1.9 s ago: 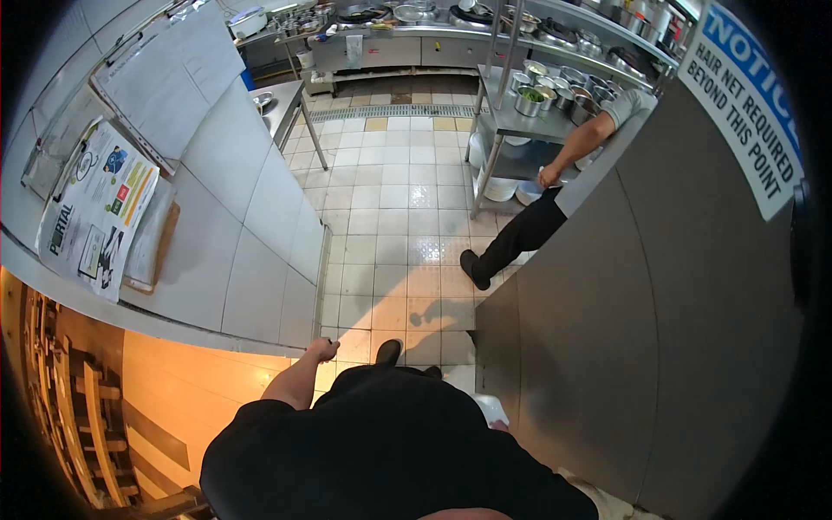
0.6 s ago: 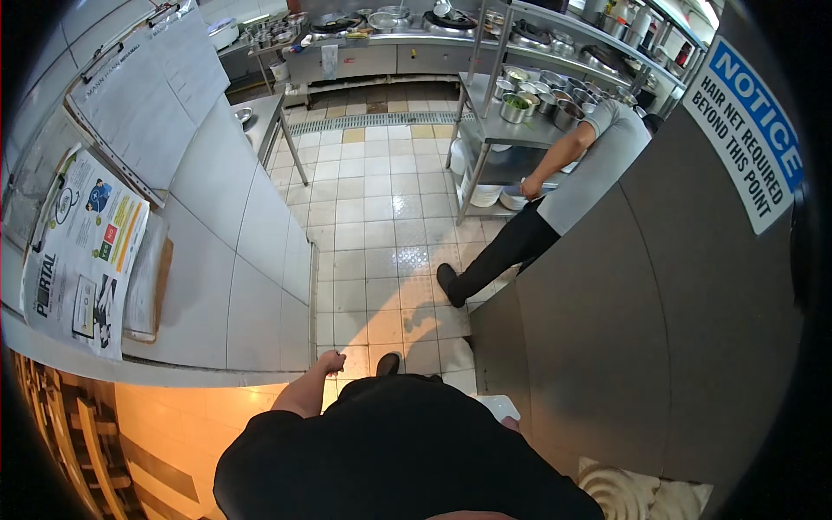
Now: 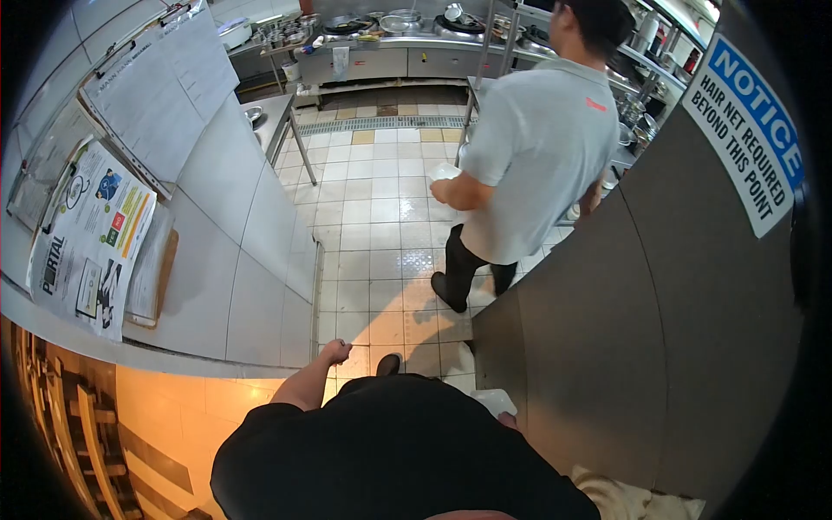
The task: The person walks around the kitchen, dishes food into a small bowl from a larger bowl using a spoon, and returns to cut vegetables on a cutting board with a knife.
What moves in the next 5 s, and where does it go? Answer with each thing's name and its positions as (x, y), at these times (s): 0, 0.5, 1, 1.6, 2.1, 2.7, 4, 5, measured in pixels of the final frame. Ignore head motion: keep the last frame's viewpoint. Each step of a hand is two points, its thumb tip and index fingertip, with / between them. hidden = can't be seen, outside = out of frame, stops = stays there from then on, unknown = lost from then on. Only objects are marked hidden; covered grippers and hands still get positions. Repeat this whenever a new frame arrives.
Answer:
small white square bowl: (494, 402) (500, 397) (486, 338) (465, 229) (391, 144) (306, 110) (261, 107) (256, 118)
metal serving spoon: (347, 343) hidden hidden (321, 214) (305, 143) (232, 117) (234, 138) (231, 134)
left hand: (351, 344)/(345, 353) (352, 350)/(352, 357) (338, 322)/(338, 332) (314, 212)/(317, 217) (295, 145)/(299, 148) (240, 119)/(241, 122) (234, 140)/(237, 141) (232, 138)/(235, 138)
right hand: (499, 410)/(494, 410) (507, 403)/(502, 403) (494, 347)/(489, 347) (477, 231)/(475, 237) (401, 135)/(404, 145) (314, 92)/(312, 105) (259, 93)/(259, 105) (255, 102)/(256, 115)

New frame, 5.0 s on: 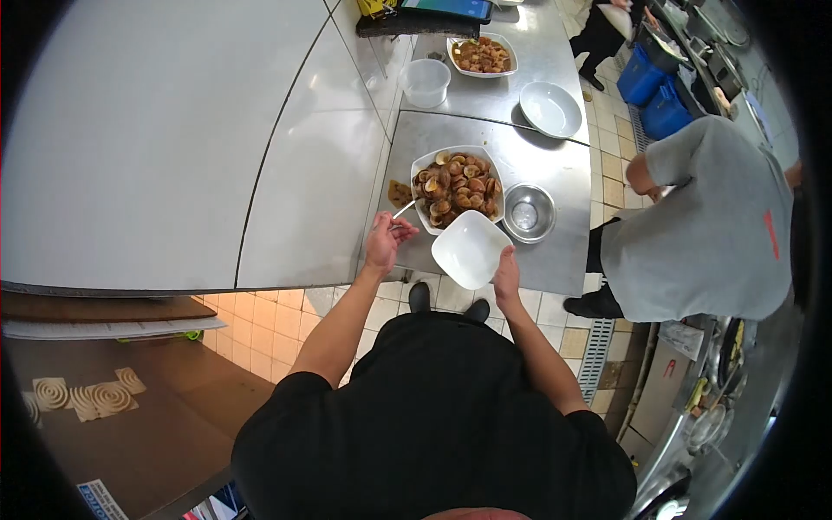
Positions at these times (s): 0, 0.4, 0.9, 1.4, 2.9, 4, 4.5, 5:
small white square bowl: (471, 250) (466, 249) (475, 240) (497, 255) (478, 233) (497, 250) (499, 252) (493, 243)
metal serving spoon: (408, 207) (419, 228) (419, 197) (425, 213) (417, 206) (425, 207) (416, 214) (425, 216)
left hand: (386, 215)/(394, 218) (392, 235)/(399, 241) (398, 225)/(405, 224) (412, 214)/(415, 217) (385, 214)/(396, 215) (415, 213)/(416, 213) (389, 222)/(398, 224) (403, 223)/(411, 224)
right hand: (512, 245)/(494, 241) (508, 236)/(490, 232) (518, 236)/(498, 231) (539, 254)/(519, 249) (518, 229)/(501, 228) (541, 250)/(520, 242) (543, 251)/(521, 244) (537, 242)/(517, 234)

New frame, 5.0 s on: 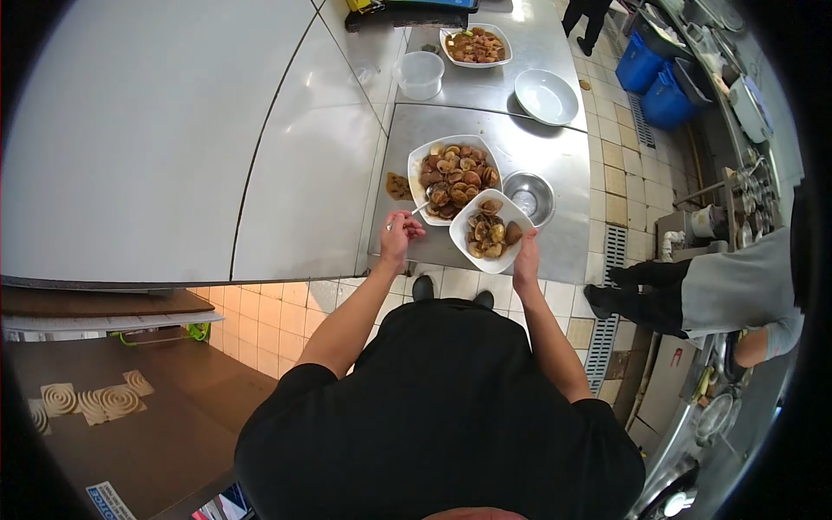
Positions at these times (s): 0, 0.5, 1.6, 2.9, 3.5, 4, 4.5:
small white square bowl: (491, 231) (491, 230) (513, 236) (570, 294) (533, 361) (445, 458) (315, 483)
metal serving spoon: (422, 207) (405, 202) (416, 176) (439, 131) (439, 131) (439, 131) hidden
large white bowl of clams: (454, 178) (454, 178) (454, 178) (469, 129) (467, 115) stops
small empty steel bowl: (528, 199) (528, 199) (528, 199) (528, 199) (528, 199) (528, 225) (399, 452)
left hand: (400, 214)/(408, 215) (376, 214)/(385, 215) (399, 201)/(406, 197) (442, 150)/(451, 156) (452, 177)/(462, 191) (510, 216)/(508, 209) (403, 439)/(406, 436)
right hand: (536, 228)/(515, 221) (533, 225)/(513, 219) (559, 234)/(535, 226) (609, 307)/(592, 289) (558, 397)/(553, 364) (431, 493)/(447, 473) (294, 494)/(309, 488)

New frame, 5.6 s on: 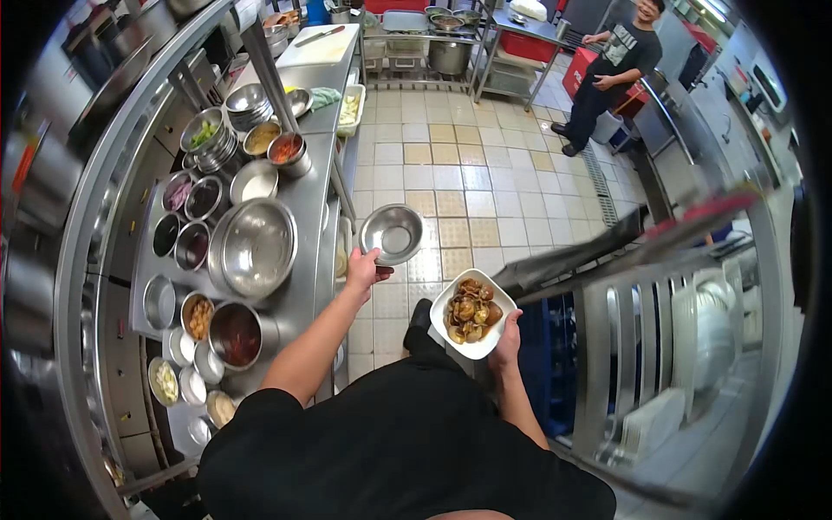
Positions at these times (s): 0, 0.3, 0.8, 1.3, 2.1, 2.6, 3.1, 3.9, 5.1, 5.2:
small white square bowl: (472, 313) (483, 192) (463, 91) (467, 50) outside outside hidden hidden hidden hidden
small empty steel bowl: (391, 234) (385, 149) (308, 101) hidden hidden hidden hidden hidden hidden hidden
left hand: (378, 248)/(376, 247) (374, 167)/(370, 170) (319, 112)/(323, 111) (396, 70)/(399, 74) outside/(430, 1) (431, 7)/(432, 9) unknown
right hand: (519, 310)/(494, 302) (521, 180)/(499, 181) (489, 81)/(483, 94) (487, 47)/(480, 54) outside outside unknown

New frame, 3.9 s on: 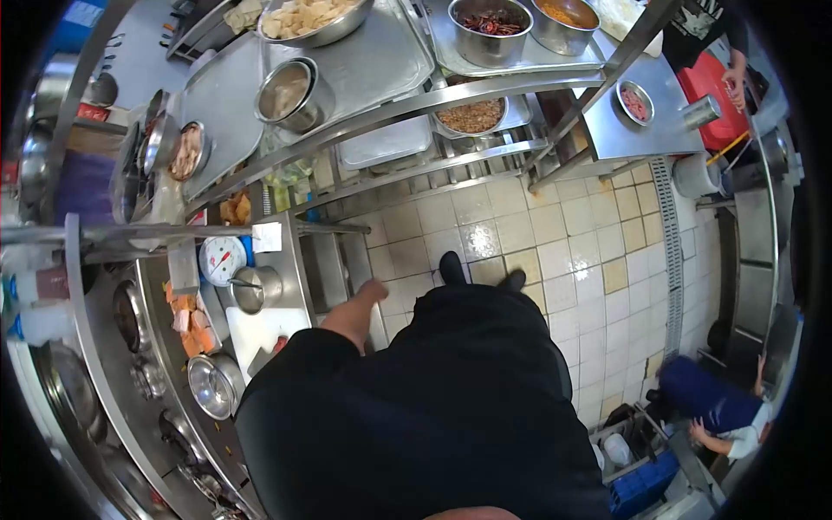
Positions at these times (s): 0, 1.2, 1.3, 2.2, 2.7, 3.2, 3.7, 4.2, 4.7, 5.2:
steel cup of pale food in liquid: (286, 91) (291, 87) (296, 84) (291, 66) (284, 54) (287, 50) (300, 54) (307, 56) (313, 56) (313, 60)
left hand: (387, 292)/(384, 296) (259, 87)/(266, 85) (264, 84)/(272, 78) (258, 71)/(265, 62) (248, 62)/(258, 52) (284, 89)/(248, 71) (281, 94)/(265, 93) (282, 95)/(271, 93) (291, 106)/(274, 91) (292, 106)/(277, 98)
right hand: (551, 384)/(554, 383) (382, 128)/(384, 122) (312, 87)/(323, 79) (302, 45)/(304, 47) (303, 37)/(300, 32) (303, 37)/(302, 34) (315, 46)/(317, 40) (321, 49)/(324, 43) (329, 47)/(330, 38) (328, 50)/(331, 39)

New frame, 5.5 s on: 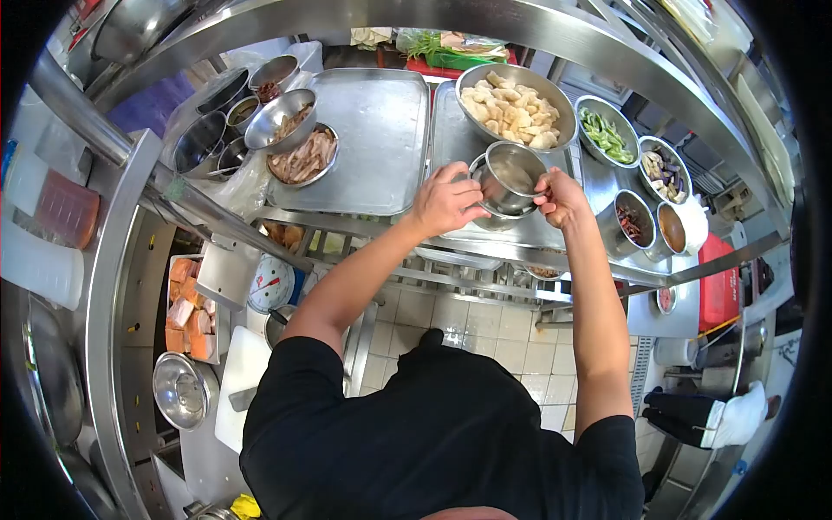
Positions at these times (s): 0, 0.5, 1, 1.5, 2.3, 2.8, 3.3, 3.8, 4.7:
steel cup of pale food in liquid: (514, 175) (511, 175) (515, 168) (519, 164) (529, 163) (530, 164) (530, 166) (525, 158) (515, 146)
left hand: (486, 215)/(479, 199) (482, 214)/(478, 201) (471, 217)/(483, 198) (490, 215)/(485, 194) (492, 213)/(496, 197) (507, 225)/(502, 200) (503, 194)/(494, 167) (518, 177)/(500, 159) (516, 155)/(488, 153)
right hand: (539, 183)/(541, 173) (537, 183)/(537, 182) (542, 179)/(542, 178) (546, 179)/(546, 179) (554, 180)/(556, 180) (555, 179)/(558, 180) (557, 173)/(556, 173) (535, 207)/(562, 177) (521, 187)/(540, 181)

